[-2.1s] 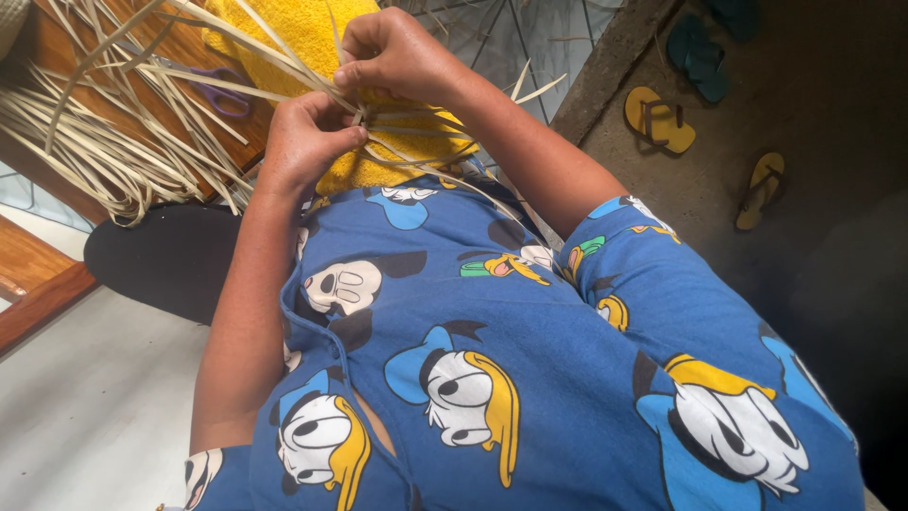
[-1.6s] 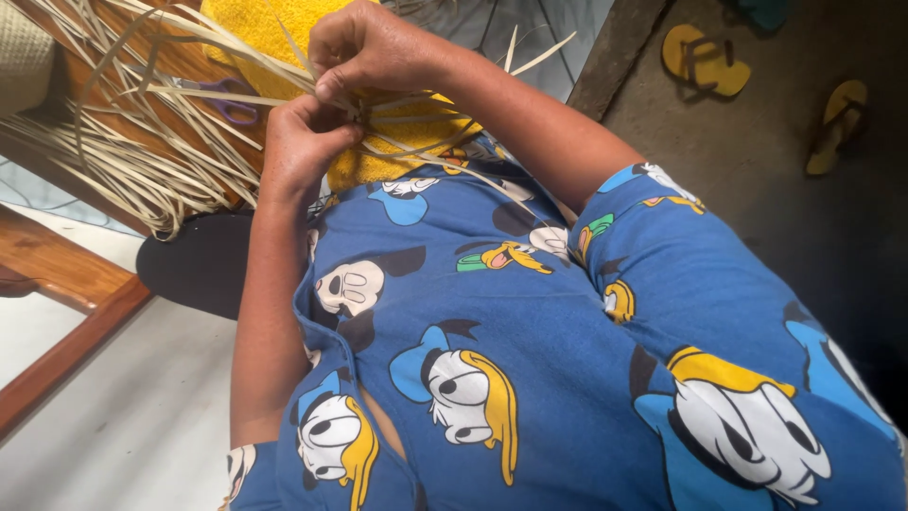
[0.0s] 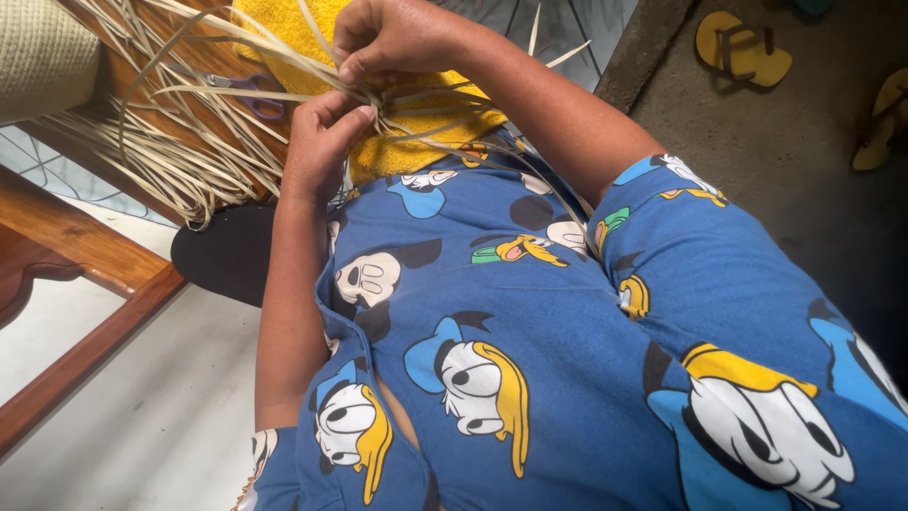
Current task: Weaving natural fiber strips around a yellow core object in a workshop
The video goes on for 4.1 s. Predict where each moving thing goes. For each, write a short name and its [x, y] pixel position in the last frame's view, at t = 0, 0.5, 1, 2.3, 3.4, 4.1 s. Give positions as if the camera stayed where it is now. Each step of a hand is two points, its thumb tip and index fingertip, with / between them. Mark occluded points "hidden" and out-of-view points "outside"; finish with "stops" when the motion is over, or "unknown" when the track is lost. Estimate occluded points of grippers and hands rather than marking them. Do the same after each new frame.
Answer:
right hand: [348, 86]/[344, 69] [378, 105]/[363, 100] [373, 103]/[363, 106] [392, 125]/[394, 121] [389, 121]/[391, 110] [410, 140]/[412, 130]

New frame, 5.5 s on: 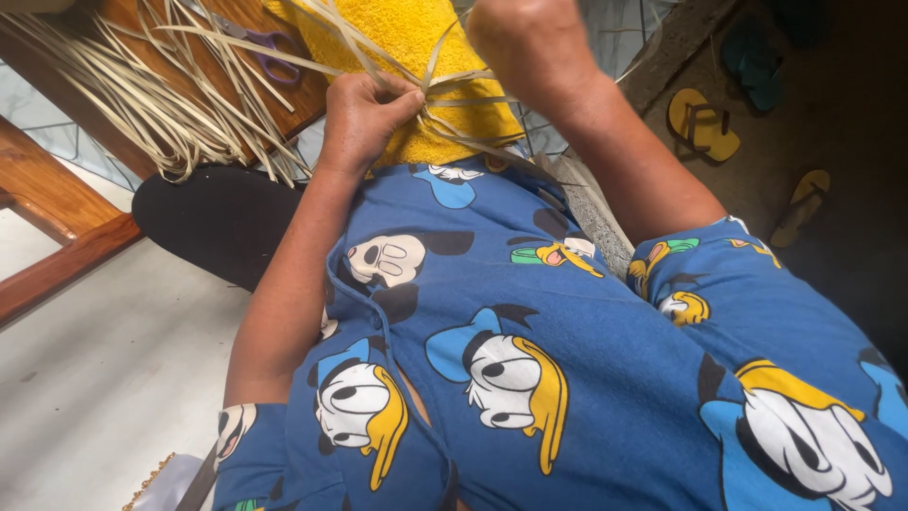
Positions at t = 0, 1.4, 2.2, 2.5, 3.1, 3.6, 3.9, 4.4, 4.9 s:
partly woven straw braid: [424, 97] [424, 91] [423, 86] [419, 99] [408, 87] [407, 83] [410, 85] stops
left hand: [415, 100]/[416, 93] [412, 91]/[415, 87] [407, 54]/outside outside [383, 99]/[380, 86] [390, 101]/[391, 90] [404, 101]/[405, 98] [411, 87]/[410, 95] [408, 84]/[414, 86]

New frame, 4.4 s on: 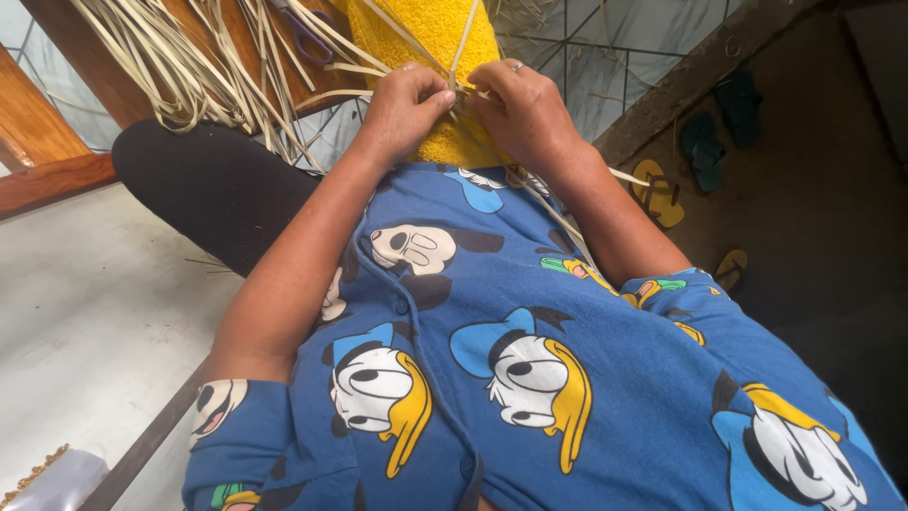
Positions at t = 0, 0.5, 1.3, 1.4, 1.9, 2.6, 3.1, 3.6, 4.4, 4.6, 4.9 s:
left hand: [446, 100]/[442, 107] [442, 96]/[447, 99] [446, 117]/[448, 110] [451, 114]/[444, 110] [453, 115]/[448, 111] [444, 107]/[439, 120] [452, 102]/[444, 109] [451, 105]/[443, 115] [438, 90]/[429, 120] [443, 89]/[430, 118] [447, 95]/[436, 110]
right hand: [479, 103]/[477, 88] [469, 112]/[473, 114] [481, 107]/[483, 104] [481, 112]/[479, 99] [463, 83]/[477, 83] [448, 74]/[454, 64] [471, 119]/[467, 112] [457, 72]/[450, 69] [474, 100]/[472, 97] [473, 124]/[465, 120] [460, 108]/[469, 86]

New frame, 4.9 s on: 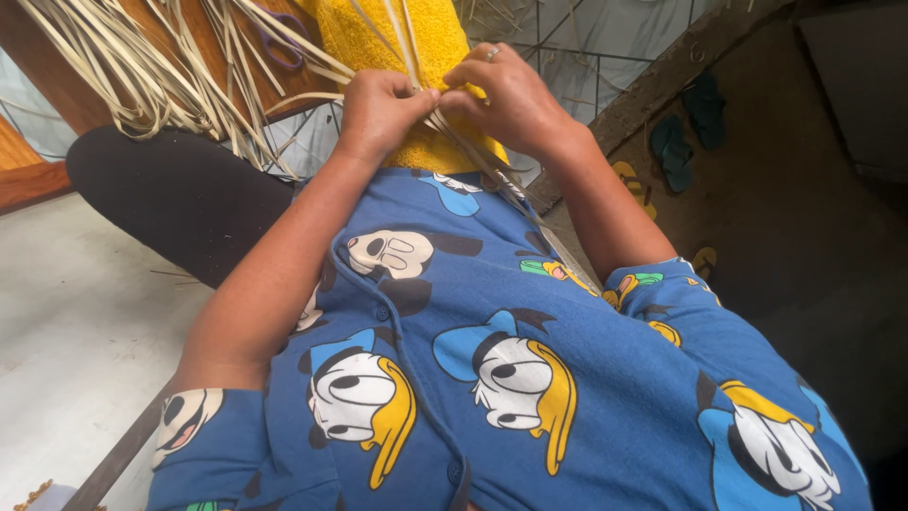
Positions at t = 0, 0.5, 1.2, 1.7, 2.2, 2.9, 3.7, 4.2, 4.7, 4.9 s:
partly woven straw braid: [434, 108] [434, 94] [412, 127] [461, 127] [422, 105] [411, 109] [379, 106] [359, 128] stops
left hand: [431, 98]/[420, 113] [425, 79]/[411, 106] [365, 9]/[365, 16] [414, 115]/[410, 83] unknown
right hand: [445, 112]/[454, 90] [432, 114]/[454, 93] [421, 142]/[435, 127] [485, 143]/[492, 131] [455, 119]/[464, 131] [435, 138]/[467, 125] [432, 118]/[441, 85] [429, 128]/[446, 75] [440, 122]/[448, 76] [440, 119]/[449, 73]

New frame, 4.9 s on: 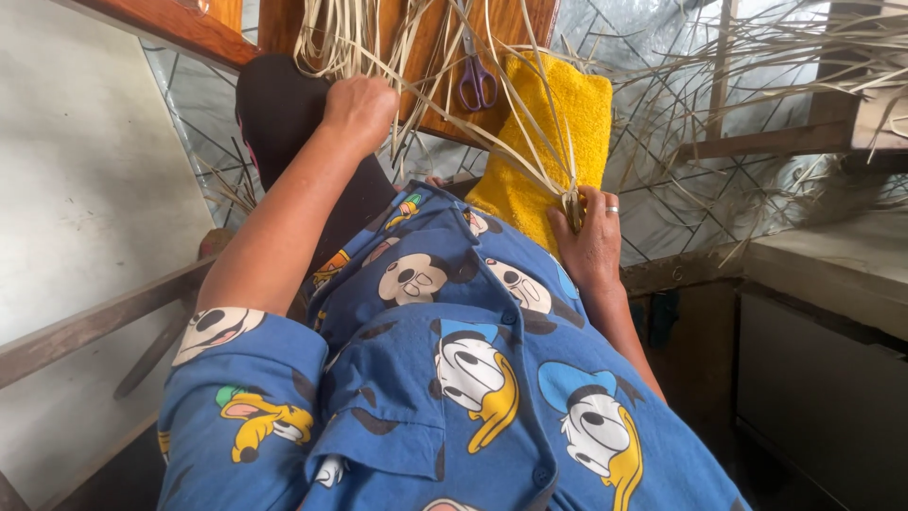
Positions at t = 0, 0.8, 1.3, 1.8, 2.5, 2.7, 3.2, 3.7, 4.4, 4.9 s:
partly woven straw braid: [572, 202] [577, 198] [583, 213] [583, 213] [583, 213] [583, 213] [583, 213] [583, 213] [583, 213] [593, 213]
single pale straw strip: [393, 85] [408, 28] [451, 39] [529, 179] [480, 139] [477, 142] [568, 183] [593, 156] [583, 179] [542, 183]
left hand: [371, 115]/[373, 120] outside [461, 21]/[468, 23] [542, 205]/[527, 181] [463, 32]/[490, 39] [462, 27]/[482, 18] [550, 178]/[567, 173] [532, 158]/[528, 173] [565, 135]/[566, 139] [523, 155]/[541, 150]
right hand: [553, 215]/[582, 191] [549, 210]/[579, 188] [576, 206]/[609, 176] [567, 177]/[562, 171] [512, 244]/[509, 232] [527, 238]/[517, 222] [565, 200]/[579, 182] [649, 157]/[645, 159] [580, 204]/[584, 205] [565, 240]/[558, 229]

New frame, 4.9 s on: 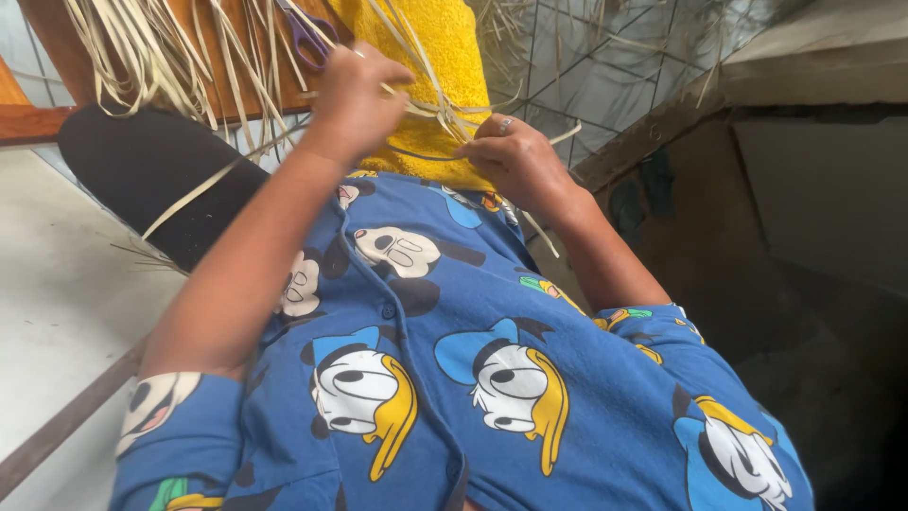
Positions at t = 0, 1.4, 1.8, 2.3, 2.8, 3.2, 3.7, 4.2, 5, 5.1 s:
partly woven straw braid: [457, 128] [444, 117] [445, 115] [447, 113] [437, 111] [452, 125] stops
left hand: [391, 91]/[408, 75] [430, 125]/[434, 118] [430, 102]/[432, 98] [436, 124]/[434, 123] [433, 130]/[425, 123] [429, 129]/[431, 126] [431, 130]/[432, 131] [431, 131]/[434, 128] [436, 124]/[440, 127] [436, 120]/[440, 124]
right hand: [474, 160]/[461, 154] [450, 124]/[452, 108] [449, 118]/[450, 109] [449, 119]/[449, 109] [436, 113]/[442, 104] [462, 142]/[457, 131] [466, 120]/[468, 103] [463, 135]/[461, 127] [457, 141]/[454, 101] [466, 124]/[464, 93]

